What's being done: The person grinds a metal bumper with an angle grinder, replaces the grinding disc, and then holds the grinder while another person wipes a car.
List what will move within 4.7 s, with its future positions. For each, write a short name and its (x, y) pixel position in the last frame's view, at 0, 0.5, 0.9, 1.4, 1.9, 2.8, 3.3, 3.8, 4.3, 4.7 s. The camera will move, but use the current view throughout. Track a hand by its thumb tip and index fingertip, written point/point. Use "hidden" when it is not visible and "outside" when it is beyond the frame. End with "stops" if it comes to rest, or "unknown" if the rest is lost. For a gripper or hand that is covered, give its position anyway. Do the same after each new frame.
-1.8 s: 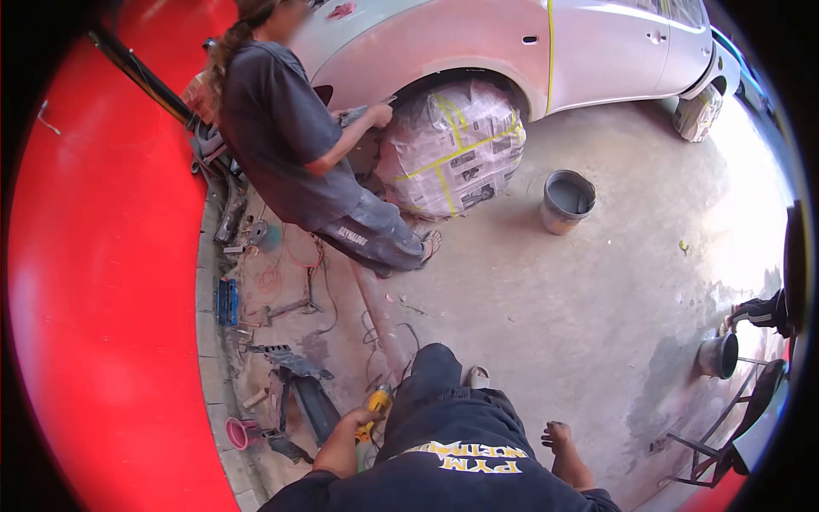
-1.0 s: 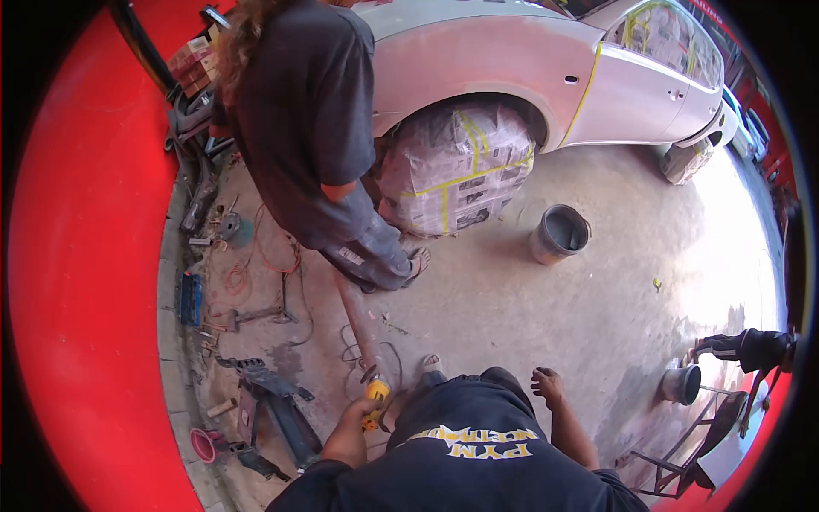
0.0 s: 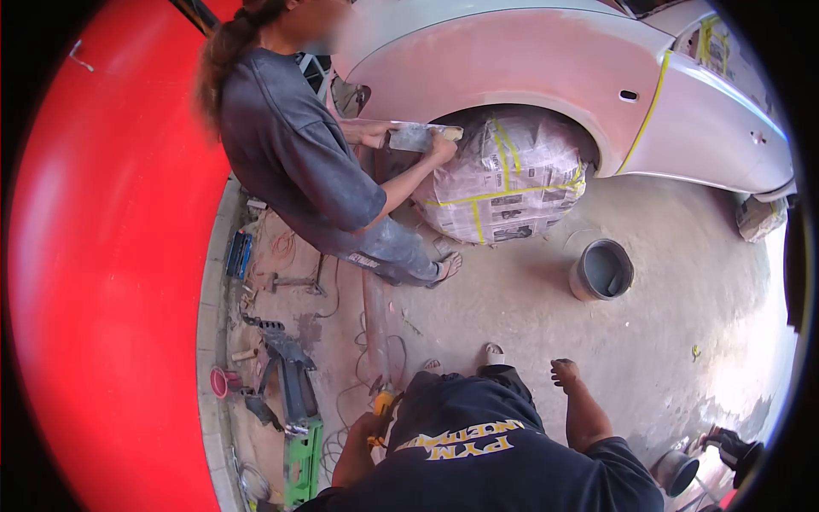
yellow angle grinder: (381, 412) (401, 428) (407, 415) (410, 404) (410, 405) (405, 413) (411, 419) (405, 419) (401, 421) (408, 450)
left hand: (388, 419)/(382, 424) (412, 436)/(411, 437) (417, 419)/(410, 426) (417, 410)/(412, 415) (420, 411)/(415, 417) (419, 417)/(411, 423) (421, 424)/(418, 427) (416, 421)/(410, 428) (416, 425)/(413, 433) (422, 448)/(421, 456)
right hand: (552, 362)/(553, 363) (561, 355)/(559, 355) (572, 362)/(571, 363) (575, 359)/(574, 360) (572, 353)/(571, 354) (566, 356)/(565, 357) (568, 352)/(567, 352) (565, 348)/(564, 348) (562, 349)/(562, 350) (554, 327)/(556, 327)

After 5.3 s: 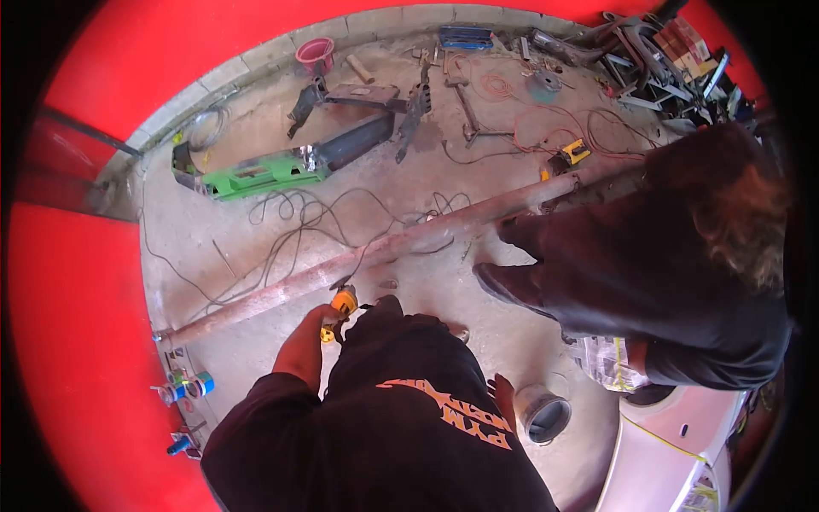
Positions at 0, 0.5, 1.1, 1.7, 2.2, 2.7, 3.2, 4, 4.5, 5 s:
yellow angle grinder: (340, 308) (314, 280) (333, 280) (352, 225) (307, 255) (309, 250) (336, 282) (352, 329) (340, 326) (343, 324)
left hand: (351, 322)/(341, 323) (324, 289)/(316, 293) (337, 287)/(330, 292) (356, 237)/(343, 238) (311, 262)/(303, 264) (315, 260)/(309, 261) (342, 291)/(336, 289) (352, 344)/(345, 338) (340, 340)/(334, 332) (338, 337)/(332, 329)
right hand: (497, 375)/(495, 374) (487, 340)/(485, 341) (493, 258)/(486, 247) (481, 281)/(479, 269) (405, 313)/(413, 296) (387, 341)/(394, 333) (456, 449)/(460, 439) (443, 444)/(442, 440) (424, 453)/(421, 450) (428, 450)/(426, 446)

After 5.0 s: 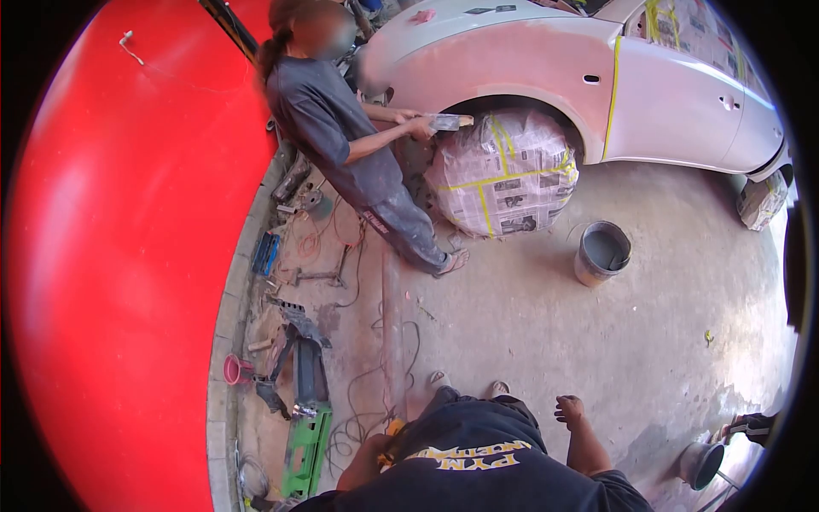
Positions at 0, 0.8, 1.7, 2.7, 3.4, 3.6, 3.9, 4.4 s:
right hand: (558, 399)/(558, 399) (561, 407)/(560, 407) (559, 407)/(558, 407) outside outside outside outside outside

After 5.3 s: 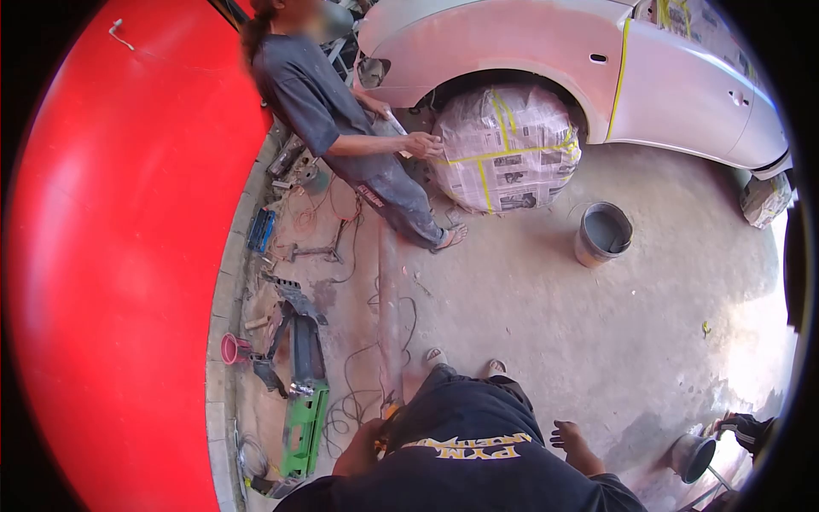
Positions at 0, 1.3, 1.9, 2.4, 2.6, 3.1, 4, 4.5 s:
yellow angle grinder: (388, 417) (402, 395) stops
left hand: (396, 429)/(392, 432) (415, 407)/(407, 409) (416, 407)/(411, 410) stops
right hand: (556, 422)/(557, 425) (553, 384)/(553, 384) (552, 382)/(553, 382) (553, 383)/(553, 383) (554, 382)/(553, 382) (555, 375)/(555, 377) stops

